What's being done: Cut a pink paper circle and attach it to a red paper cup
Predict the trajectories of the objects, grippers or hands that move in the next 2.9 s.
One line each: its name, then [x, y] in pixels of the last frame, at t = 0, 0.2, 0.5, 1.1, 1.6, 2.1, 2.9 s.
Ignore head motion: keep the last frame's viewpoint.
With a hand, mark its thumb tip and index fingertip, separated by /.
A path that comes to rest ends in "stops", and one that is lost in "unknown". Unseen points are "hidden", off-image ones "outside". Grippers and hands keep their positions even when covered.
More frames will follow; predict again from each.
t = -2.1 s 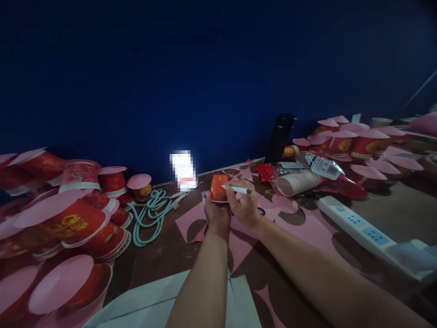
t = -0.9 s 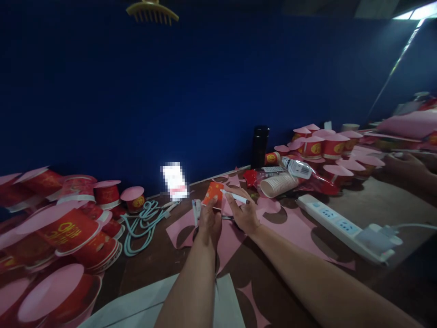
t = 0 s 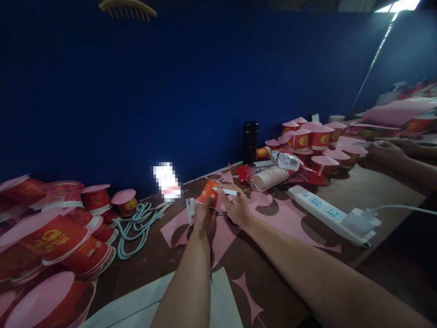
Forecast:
right hand: [220, 191]/[216, 188] [220, 191]/[217, 188] [220, 191]/[217, 188] [221, 191]/[218, 188] [222, 191]/[218, 187] [219, 187]/[220, 181] [225, 183]/[222, 177]

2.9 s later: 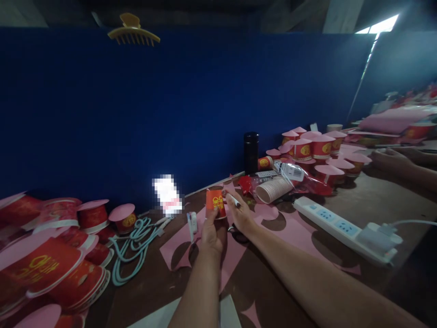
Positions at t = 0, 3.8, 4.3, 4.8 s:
right hand: [228, 197]/[224, 189] [225, 204]/[224, 202] stops

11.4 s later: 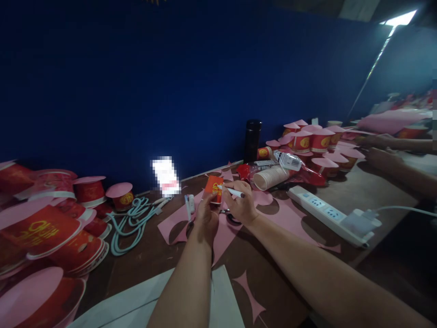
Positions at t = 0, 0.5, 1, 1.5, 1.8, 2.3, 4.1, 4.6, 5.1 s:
left hand: [217, 193]/[214, 190] [217, 192]/[214, 190] [219, 193]/[216, 188] [218, 193]/[214, 190] [216, 193]/[213, 189] [214, 192]/[210, 190] [206, 189]/[205, 187] [208, 195]/[204, 194] [211, 191]/[207, 193]
right hand: [225, 188]/[223, 188] [224, 189]/[223, 189] [224, 188]/[222, 188] [224, 188]/[223, 188] [224, 188]/[223, 188] [224, 189]/[223, 188] [222, 192]/[219, 188] [219, 195]/[216, 193] [222, 192]/[219, 187]

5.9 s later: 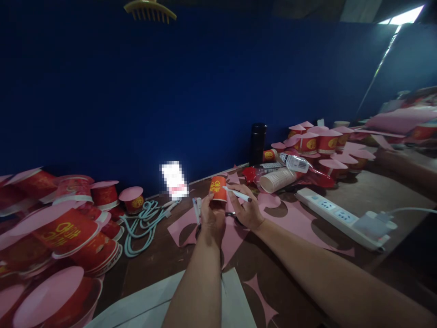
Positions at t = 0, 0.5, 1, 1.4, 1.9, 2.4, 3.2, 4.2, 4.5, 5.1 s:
left hand: [213, 193]/[213, 192] [217, 196]/[215, 196] [216, 196]/[214, 198] [219, 194]/[215, 195] [220, 191]/[219, 193] stops

